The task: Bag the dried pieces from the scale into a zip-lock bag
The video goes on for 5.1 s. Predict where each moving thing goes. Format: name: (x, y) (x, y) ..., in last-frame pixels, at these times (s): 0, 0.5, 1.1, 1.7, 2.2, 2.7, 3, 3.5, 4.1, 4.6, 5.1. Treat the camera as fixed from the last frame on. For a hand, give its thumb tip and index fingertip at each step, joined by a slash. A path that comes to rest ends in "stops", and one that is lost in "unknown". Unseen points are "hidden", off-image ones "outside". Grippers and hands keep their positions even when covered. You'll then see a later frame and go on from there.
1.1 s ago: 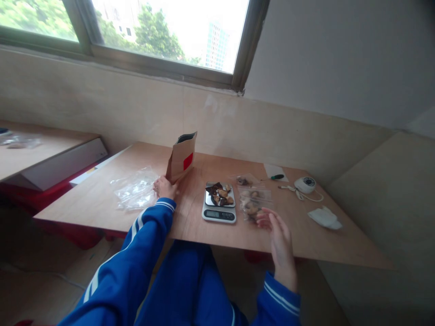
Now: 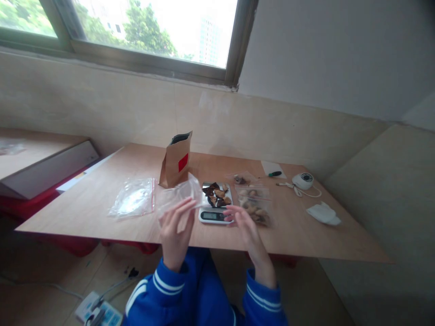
clear zip-lock bag: (179, 198) (210, 206) (209, 204) (196, 213) (193, 208) (189, 212) (188, 213) (185, 213) (188, 216) (181, 217) (183, 220)
left hand: (191, 212)/(194, 203) (215, 232)/(224, 214) (209, 229)/(213, 209) (177, 210)/(179, 203) (190, 203)/(186, 194) (186, 204)/(185, 200) (183, 204)/(182, 203) (180, 203)/(180, 202) (179, 203)/(181, 204) (170, 205)/(175, 202) (172, 206)/(178, 203)
right hand: (238, 213)/(228, 209) (231, 215)/(227, 205) (215, 218)/(212, 217) (223, 207)/(220, 203) (216, 201)/(214, 191) (212, 204)/(215, 192) (210, 204)/(213, 192) (216, 200)/(217, 189) (211, 195)/(218, 181) (219, 201)/(222, 192) (224, 200)/(222, 194)

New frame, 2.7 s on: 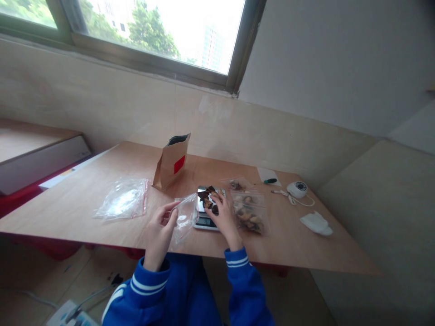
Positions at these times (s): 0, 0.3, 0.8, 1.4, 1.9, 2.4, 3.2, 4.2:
clear zip-lock bag: (182, 217) (181, 218) (178, 218) (181, 221) (173, 222) (175, 225) (173, 226) (170, 228)
left hand: (180, 209)/(179, 204) (177, 209)/(176, 207) (174, 207)/(174, 206) (172, 208)/(174, 208) (163, 209)/(168, 205) (165, 210)/(172, 207) (166, 211)/(170, 207) (163, 212)/(168, 208)
right hand: (207, 209)/(210, 197) (205, 209)/(208, 197) (211, 206)/(212, 194) (206, 200)/(214, 186) (214, 206)/(218, 197) (219, 205)/(217, 200) (197, 200)/(203, 186) (214, 204)/(206, 200)

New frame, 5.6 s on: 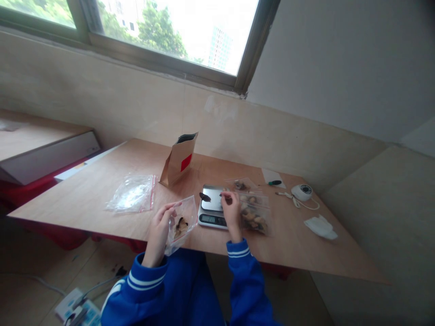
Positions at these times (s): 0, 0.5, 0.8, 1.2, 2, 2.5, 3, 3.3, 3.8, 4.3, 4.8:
clear zip-lock bag: (181, 224) (184, 224) (184, 225) (183, 225) (186, 224) (182, 221) (180, 221) (181, 222) (185, 221) (184, 219) (195, 234)
brown dried pieces: (224, 199) (223, 202) (208, 203) (184, 222) (189, 221) (183, 217) (180, 218) (181, 219) (187, 217) (187, 214) (199, 233)
left hand: (175, 208)/(180, 204) (179, 209)/(184, 206) (180, 209)/(184, 205) (177, 210)/(180, 204) (181, 209)/(183, 205) (177, 209)/(178, 203) (173, 210)/(175, 203) (174, 209)/(176, 203) (179, 208)/(180, 202) (177, 207)/(181, 200) (194, 212)/(201, 209)
right hand: (224, 197)/(221, 194) (227, 189)/(227, 190) (207, 202)/(207, 201) (216, 202)/(211, 198) (201, 209)/(204, 195) (206, 194)/(210, 184) (217, 194)/(214, 192) (226, 195)/(220, 192) (192, 204)/(183, 205) (204, 201)/(198, 191) (216, 207)/(218, 209)

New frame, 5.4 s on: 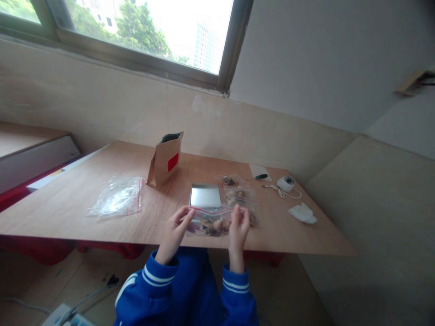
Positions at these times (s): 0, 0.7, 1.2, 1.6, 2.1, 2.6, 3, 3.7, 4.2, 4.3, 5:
clear zip-lock bag: (211, 222) (201, 218) (200, 223) (201, 223) (207, 221) (208, 221) (205, 222) (206, 222) (205, 221) stops
brown dried pieces: (211, 226) (202, 223) (201, 228) (201, 228) (206, 225) (207, 225) (205, 229) (206, 227) (205, 225) stops
left hand: (196, 211)/(197, 212) (175, 206)/(181, 206) (177, 209)/(182, 208) (176, 208)/(178, 207) (180, 210)/(180, 209) (182, 210)/(182, 211) (186, 212)/(186, 211) (185, 213)/(184, 212) (184, 210)/(183, 212) (184, 211)/(184, 212) (188, 214)/(186, 214)
right hand: (238, 206)/(235, 215) (223, 211)/(222, 213) (225, 210)/(222, 210) (231, 210)/(223, 209) (234, 210)/(231, 211) (236, 210)/(233, 211) (229, 208)/(226, 207) (230, 212)/(228, 213) (228, 212)/(226, 213) (227, 212)/(225, 211) (223, 212)/(222, 212)

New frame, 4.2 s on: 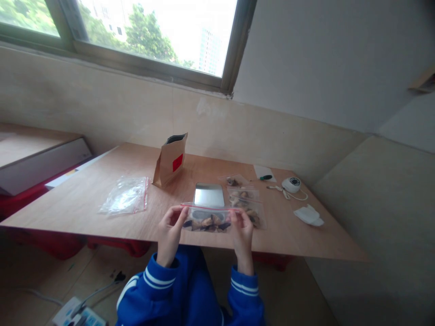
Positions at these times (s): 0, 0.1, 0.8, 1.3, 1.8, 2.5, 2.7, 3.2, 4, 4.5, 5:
clear zip-lock bag: (208, 220) (208, 220) (206, 219) (208, 221) (207, 222) (206, 224) (207, 225) (207, 225) (209, 227) (208, 227) (210, 229)
left hand: (188, 209)/(187, 211) (188, 209)/(188, 211) (192, 213)/(190, 213) (189, 214)/(188, 213) (191, 213)/(190, 214) (189, 214)/(189, 215) (191, 216)/(191, 215) (193, 218)/(192, 216) (197, 219)/(196, 215) (197, 220)/(197, 220) (202, 223)/(200, 222)
right hand: (231, 211)/(229, 213) (230, 211)/(228, 211) (226, 212)/(225, 211) (227, 214)/(227, 217) (223, 215)/(221, 214) (223, 216)/(223, 219) (222, 216)/(220, 216) (219, 218)/(219, 219) (220, 218)/(219, 218) (216, 220)/(215, 222) (220, 219)/(219, 225)

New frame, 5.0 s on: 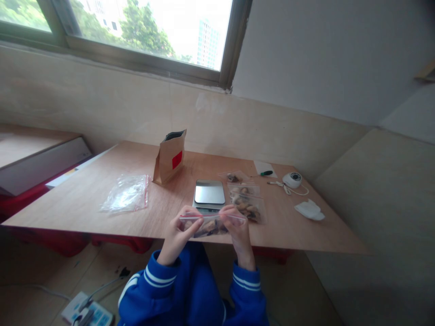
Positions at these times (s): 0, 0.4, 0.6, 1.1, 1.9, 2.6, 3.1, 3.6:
clear zip-lock bag: (211, 225) (208, 226) (207, 225) (205, 225) (204, 223) (251, 216) (245, 207) (250, 199)
brown dried pieces: (211, 227) (208, 229) (207, 228) (205, 229) (204, 226) (245, 220) (242, 209) (250, 202)
left hand: (202, 219)/(201, 218) (201, 218)/(202, 218) (201, 218)/(201, 219) (201, 221)/(201, 219) (200, 217)/(200, 219) (176, 206)/(175, 211) (173, 184)/(155, 172) unknown
right hand: (221, 215)/(220, 220) (215, 220)/(212, 219) (212, 217)/(211, 220) (211, 217)/(208, 216) (207, 215)/(208, 217) (261, 206)/(281, 206) (239, 203)/(250, 198) (220, 185)/(223, 172)

